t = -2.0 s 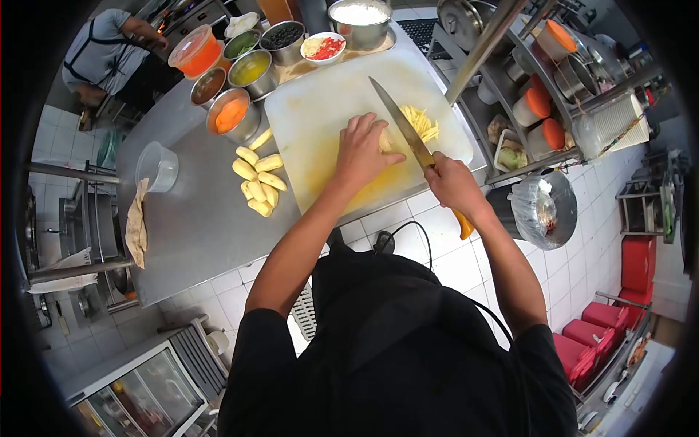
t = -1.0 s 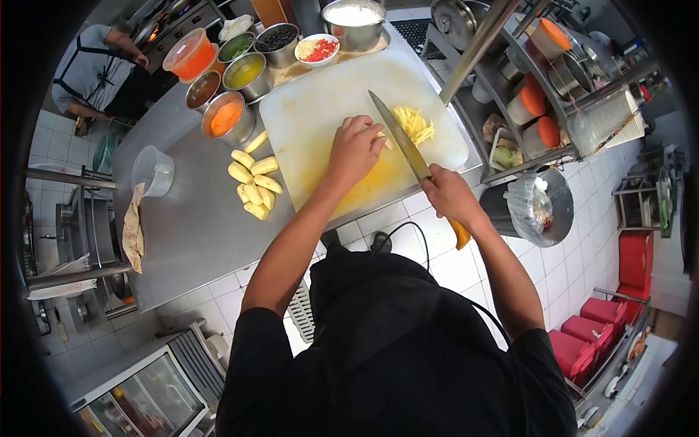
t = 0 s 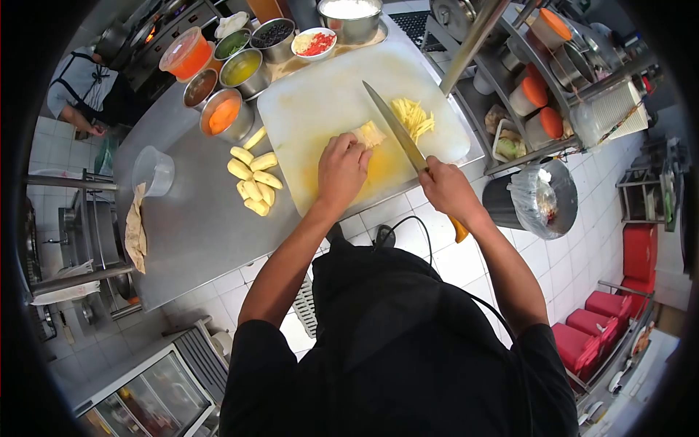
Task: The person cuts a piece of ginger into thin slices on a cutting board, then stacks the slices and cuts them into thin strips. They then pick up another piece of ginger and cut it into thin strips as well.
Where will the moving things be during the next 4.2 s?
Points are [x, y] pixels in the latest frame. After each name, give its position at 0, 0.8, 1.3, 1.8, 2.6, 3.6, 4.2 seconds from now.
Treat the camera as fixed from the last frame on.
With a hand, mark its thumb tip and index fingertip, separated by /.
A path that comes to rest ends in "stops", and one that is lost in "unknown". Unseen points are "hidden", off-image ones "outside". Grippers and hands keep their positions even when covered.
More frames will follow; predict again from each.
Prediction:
large knife with orange handle: [413, 154] [388, 140] [377, 127] [374, 123] [371, 125] stops
left hand: [365, 154]/[363, 151] [358, 152]/[366, 131] [359, 150]/[367, 130] [359, 148]/[366, 131] [359, 143]/[363, 132] [361, 139]/[361, 133] [360, 138]/[359, 134]
right hand: [423, 171]/[432, 176] [395, 156]/[403, 153] [382, 143]/[392, 139] [379, 139]/[388, 139] [377, 138]/[388, 141] [379, 137]/[387, 134] [376, 143]/[384, 140]

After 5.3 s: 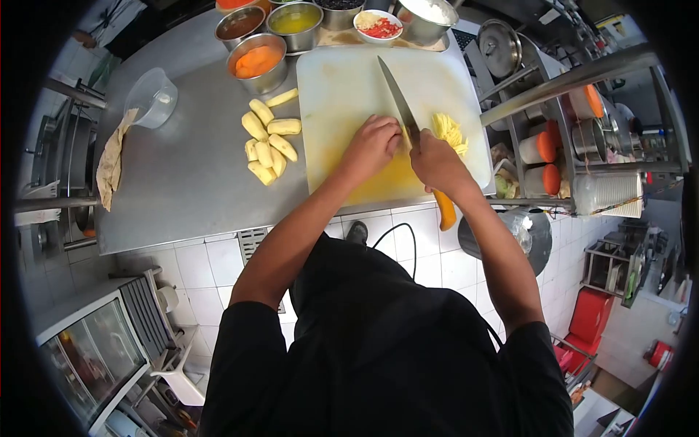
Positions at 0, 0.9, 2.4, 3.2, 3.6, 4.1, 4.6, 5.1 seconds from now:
large knife with orange handle: [412, 132] [410, 137] [405, 138] [404, 136] [405, 142] [407, 146] [404, 145] [399, 140]
right hand: [414, 150]/[421, 151] [414, 154]/[420, 153] [406, 160]/[414, 158] [408, 156]/[414, 159] [407, 163]/[415, 161] [409, 167]/[416, 171] [405, 165]/[413, 168] [400, 161]/[409, 159]

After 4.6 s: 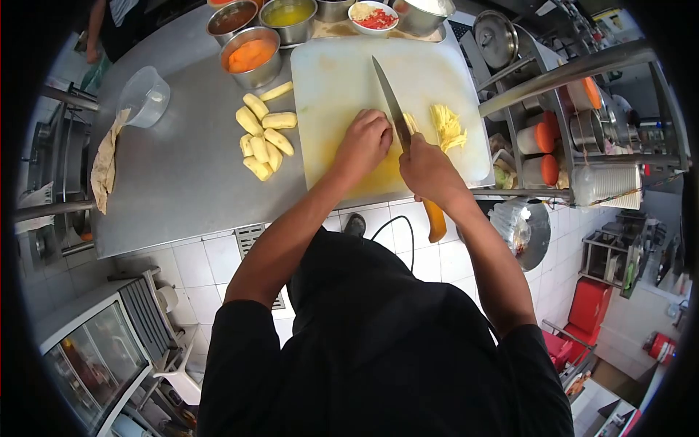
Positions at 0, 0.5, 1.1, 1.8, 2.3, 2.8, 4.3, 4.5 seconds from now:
large knife with orange handle: [403, 137] [397, 131] [400, 139] [399, 139] [400, 132] [397, 134] [390, 125] [395, 131]
right hand: [404, 157]/[413, 160] [398, 153]/[407, 150] [401, 161]/[410, 160] [400, 162]/[408, 161] [404, 149]/[412, 150] [397, 152]/[406, 153] [392, 144]/[401, 145] [396, 146]/[404, 150]

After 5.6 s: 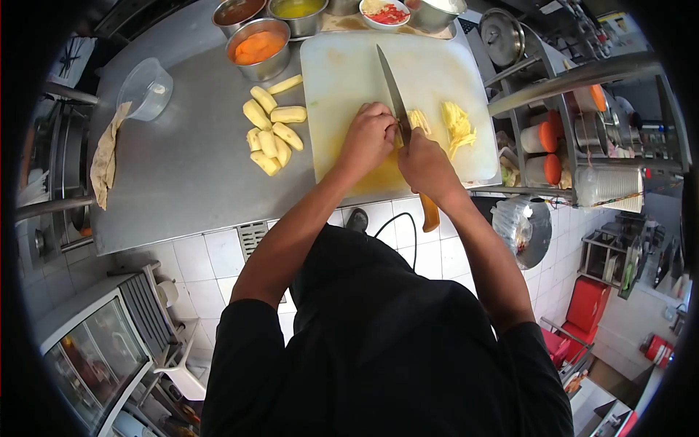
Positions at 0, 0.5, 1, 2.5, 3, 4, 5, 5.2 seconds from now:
large knife with orange handle: [404, 128] [406, 126] [402, 118] [400, 125] [402, 121] [433, 136] [448, 137] [433, 132]
left hand: [391, 128]/[394, 125] [387, 123]/[389, 121] [390, 125]/[392, 122] [389, 130]/[392, 126] [386, 124]/[385, 120] [427, 136]/[427, 127] [227, 140]/[224, 134] [261, 120]/[253, 105]
right hand: [404, 146]/[413, 148] [407, 141]/[414, 146] [404, 131]/[407, 137] [402, 142]/[409, 145] [405, 135]/[409, 141] [437, 172]/[447, 161] [450, 165]/[454, 154] [437, 160]/[444, 147]

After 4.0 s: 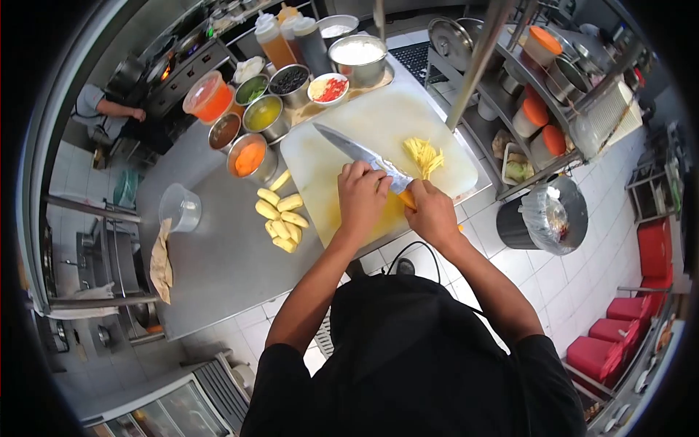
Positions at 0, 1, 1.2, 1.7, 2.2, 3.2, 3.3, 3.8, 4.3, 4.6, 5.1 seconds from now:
large knife with orange handle: [393, 177] [408, 172] [395, 174] [387, 176] [389, 175] [405, 175] [409, 175] [408, 181] [415, 192] [403, 197] [401, 198]
long slender piece of peeled ginger: [279, 180] [279, 180] [279, 180] [283, 180] [335, 182] hidden hidden hidden [377, 179] stops
left hand: [388, 180]/[385, 173] [249, 235]/[246, 230] [268, 214]/[259, 205] [283, 186]/[280, 181] [335, 183]/[328, 171] [395, 167]/[388, 161] [405, 167]/[401, 164] [414, 172]/[404, 163] [361, 160]/[359, 148] [381, 182]/[374, 175] [373, 179]/[370, 174]
right hand: [410, 204]/[413, 192] [419, 194]/[421, 183] [407, 194]/[409, 181] [404, 201]/[405, 188] [403, 199]/[407, 187] [420, 202]/[422, 187] [421, 205]/[423, 190] [422, 208]/[426, 192] [422, 218]/[426, 200] [413, 221]/[417, 207] [410, 220]/[415, 210]

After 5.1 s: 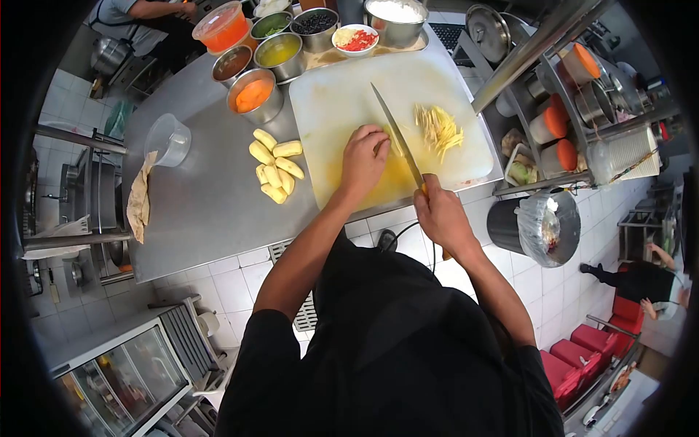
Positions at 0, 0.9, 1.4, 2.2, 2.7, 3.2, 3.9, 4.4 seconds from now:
large knife with orange handle: [414, 168] [405, 159] [403, 152] [404, 145] [399, 147] [414, 142] [421, 150] [412, 170]
left hand: [386, 141]/[384, 135] [388, 142]/[387, 141] [387, 142]/[386, 141] [386, 142]/[386, 141] [386, 142]/[386, 140] [391, 142]/[386, 129] [395, 141]/[383, 122] [391, 158]/[383, 137]
right hand: [419, 194]/[425, 184] [410, 185]/[418, 183] [410, 180]/[419, 179] [407, 168]/[416, 170] [404, 171]/[413, 171] [417, 166]/[426, 167] [425, 173]/[432, 173] [418, 195]/[425, 197]

